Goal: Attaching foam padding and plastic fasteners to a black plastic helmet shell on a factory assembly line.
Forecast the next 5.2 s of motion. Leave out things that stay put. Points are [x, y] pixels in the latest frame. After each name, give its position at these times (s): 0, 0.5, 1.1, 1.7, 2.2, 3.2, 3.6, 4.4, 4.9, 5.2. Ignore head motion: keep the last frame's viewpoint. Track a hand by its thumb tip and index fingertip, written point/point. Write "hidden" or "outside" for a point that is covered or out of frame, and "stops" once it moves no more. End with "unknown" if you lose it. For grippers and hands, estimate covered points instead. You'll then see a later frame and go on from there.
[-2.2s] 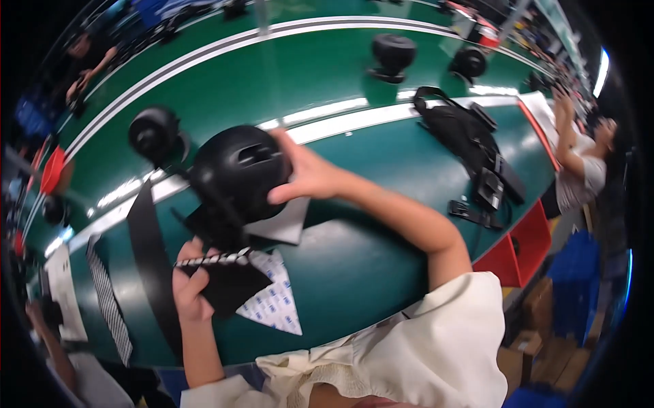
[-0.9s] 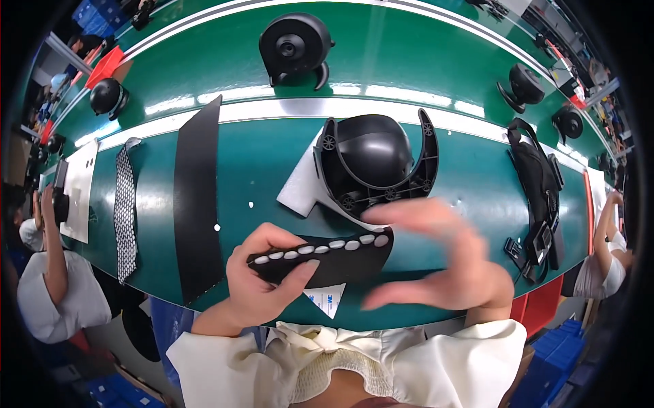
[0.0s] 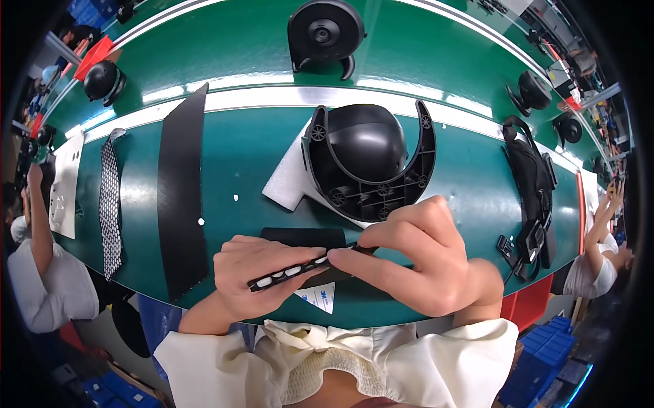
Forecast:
black round plastic shell with crescent base: [366, 158] [366, 158] [366, 158] [366, 158] [370, 159] [337, 152] [327, 139] [327, 139] [317, 134] [319, 133]
black sheet of adhesive foam pads: [307, 265] [287, 254] [304, 242] [302, 236] [301, 229] [289, 219] [293, 208] [269, 236] [303, 241] [308, 241]
left hand: [308, 267]/[316, 247] [295, 258]/[294, 241] [304, 248]/[304, 228] [296, 246]/[303, 224] [292, 237]/[298, 213] [280, 228]/[279, 207] [274, 229]/[268, 198] [273, 252]/[270, 240] [285, 254]/[279, 237] [288, 258]/[286, 239]
right hand: [373, 275]/[354, 249] [344, 262]/[328, 252] [318, 128]/[325, 76] [310, 132]/[302, 106] [410, 100]/[413, 98] [406, 101]/[388, 104] [361, 150]/[359, 116] [306, 261]/[282, 232] [318, 184]/[312, 139] [320, 179]/[314, 137]

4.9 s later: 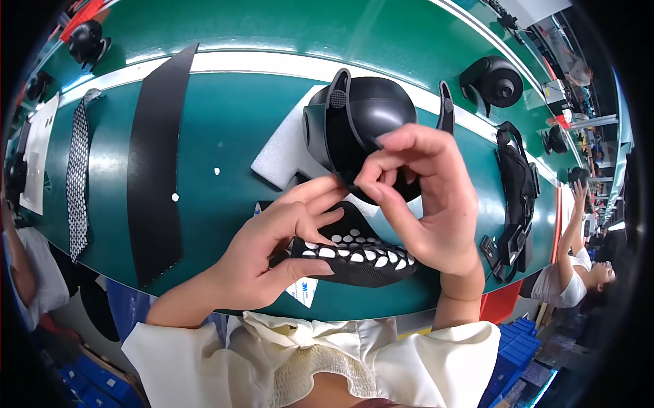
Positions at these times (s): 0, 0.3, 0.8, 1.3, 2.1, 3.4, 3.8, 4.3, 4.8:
black round plastic shell with crescent base: [370, 124] [372, 124] [370, 125] [377, 138] [379, 135] [383, 135] [380, 133] [381, 135] [392, 140]
black sheet of adhesive foam pads: [353, 255] [358, 255] [353, 254] [361, 254] [360, 249] [356, 246] [355, 244] [356, 246] [348, 237]
left hand: [329, 269]/[322, 249] [335, 275]/[329, 250] [321, 259]/[314, 242] [325, 262]/[323, 242] [317, 262]/[322, 239] [313, 256]/[319, 235] [310, 253]/[310, 230] [316, 250]/[310, 232] [315, 245]/[299, 226]
right hand: [373, 189]/[386, 137] [372, 181]/[384, 134] [384, 217]/[367, 145] [420, 175]/[425, 172] [415, 172]/[419, 171] [413, 201]/[412, 159] [407, 183]/[398, 161] [405, 193]/[406, 150] [392, 275]/[407, 201]

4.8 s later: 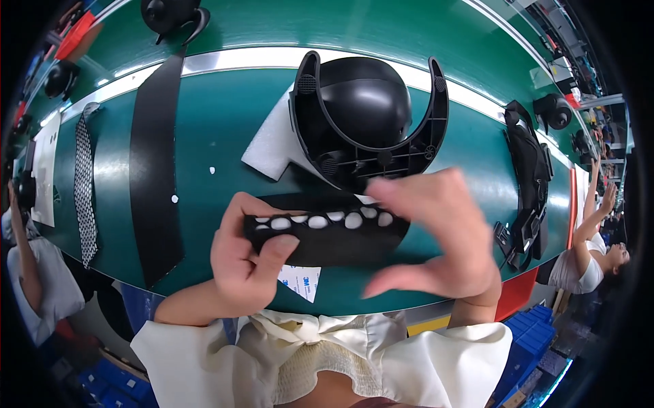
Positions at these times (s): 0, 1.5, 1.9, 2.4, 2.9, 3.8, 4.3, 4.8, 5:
black round plastic shell with crescent base: [363, 120] [379, 130] [388, 132] [396, 135] [405, 133] [445, 155] [453, 142] [439, 138] [425, 140]
black sheet of adhesive foam pads: [327, 231] [360, 262] [367, 263] [365, 261] [363, 260] [365, 261] [365, 255] [360, 256] [368, 264]
left hand: [292, 240]/[274, 221] [338, 273]/[336, 257] [342, 286]/[348, 269] [333, 284]/[337, 269] [330, 284]/[334, 267] [319, 281]/[325, 262] [324, 270]/[326, 257] [325, 270]/[324, 261] [333, 283]/[334, 269]
right hand: [375, 272]/[383, 189] [416, 209]/[438, 179] [402, 195]/[420, 159] [424, 201]/[422, 184] [448, 160]/[443, 154] [480, 142]/[466, 152] [430, 155]/[412, 150] [388, 194]/[395, 150] [432, 161]/[418, 164]

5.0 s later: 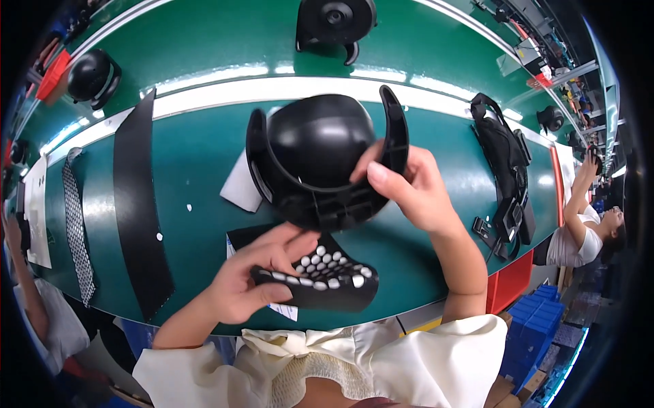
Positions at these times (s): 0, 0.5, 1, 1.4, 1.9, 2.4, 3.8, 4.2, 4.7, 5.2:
black round plastic shell with crescent base: [323, 158] [470, 57] [448, 42] [476, 52] stops
black sheet of adhesive foam pads: [325, 277] [311, 281] [290, 261] [195, 218] [225, 238] [201, 281] [240, 247] [216, 248] [213, 253] [209, 250]
white foam ring holder: [241, 186] [241, 186] [241, 186] [289, 166] [224, 183] [201, 183] stops
left hand: [293, 298]/[294, 285] [291, 300]/[285, 294] [253, 267]/[257, 259] [160, 199]/[177, 185] [193, 208]/[215, 191] [175, 251]/[200, 227] [195, 250]/[202, 251] [216, 262]/[193, 230] [212, 258]/[193, 242] [211, 267]/[197, 236]
right hand: [370, 173]/[361, 177] [439, 70]/[441, 72] [415, 71]/[434, 73] [299, 152]/[330, 124] [268, 134]/[284, 118] [139, 76]/[95, 47] [376, 182]/[407, 127] [255, 248]/[251, 223] [259, 241]/[251, 208] [270, 235]/[248, 199]

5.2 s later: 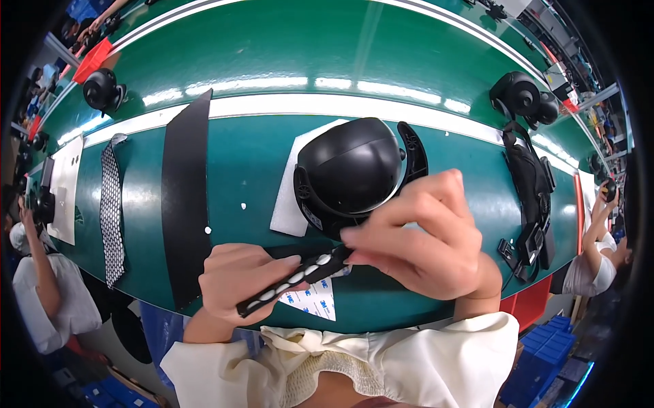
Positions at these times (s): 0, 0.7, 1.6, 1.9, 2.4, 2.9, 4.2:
black round plastic shell with crescent base: [354, 171] [354, 171] [337, 169] [333, 169] [349, 168] [345, 166] [334, 163]
black sheet of adhesive foam pads: [301, 271] [312, 262] [331, 268] [324, 264] [322, 260] [314, 257] [307, 258]
left hand: [294, 286]/[287, 254] [304, 254]/[298, 244] [323, 289]/[296, 277] [317, 284]/[288, 272] [310, 277]/[287, 267] [297, 276]/[284, 264] [303, 262]/[291, 252]
right hand: [365, 263]/[360, 230] [398, 201]/[408, 186] [341, 194]/[342, 145] [353, 204]/[326, 166] [422, 142]/[434, 125] [410, 134]/[411, 131] [317, 267]/[311, 252]

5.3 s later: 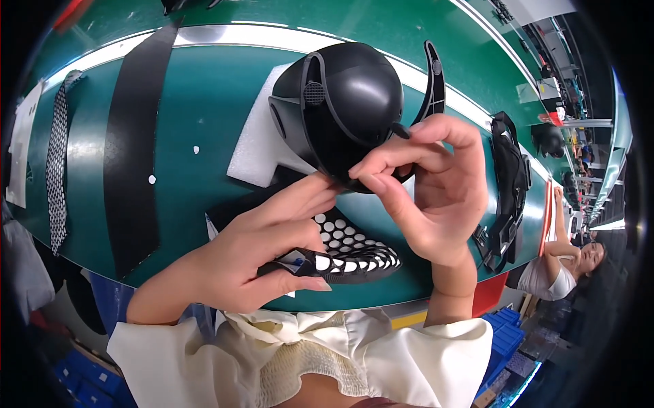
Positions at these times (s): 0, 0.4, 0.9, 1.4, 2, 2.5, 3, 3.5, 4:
black sheet of adhesive foam pads: [342, 253] [342, 250] [338, 245] [338, 244] [333, 240] [333, 235] [312, 224] [306, 230] [311, 227]
left hand: [320, 289]/[319, 264] [315, 286]/[318, 253] [311, 276]/[312, 248] [303, 278]/[307, 256] [296, 270]/[300, 245] [292, 258]/[300, 232] [305, 258]/[290, 195] [296, 246]/[311, 219] [308, 243]/[306, 216]
right hand: [372, 177]/[407, 129] [367, 176]/[404, 132] [409, 172]/[422, 143] [404, 155]/[409, 150] [392, 156]/[427, 106] [385, 159]/[386, 136] [353, 236]/[372, 190] [363, 244]/[373, 220] [385, 244]/[391, 234]

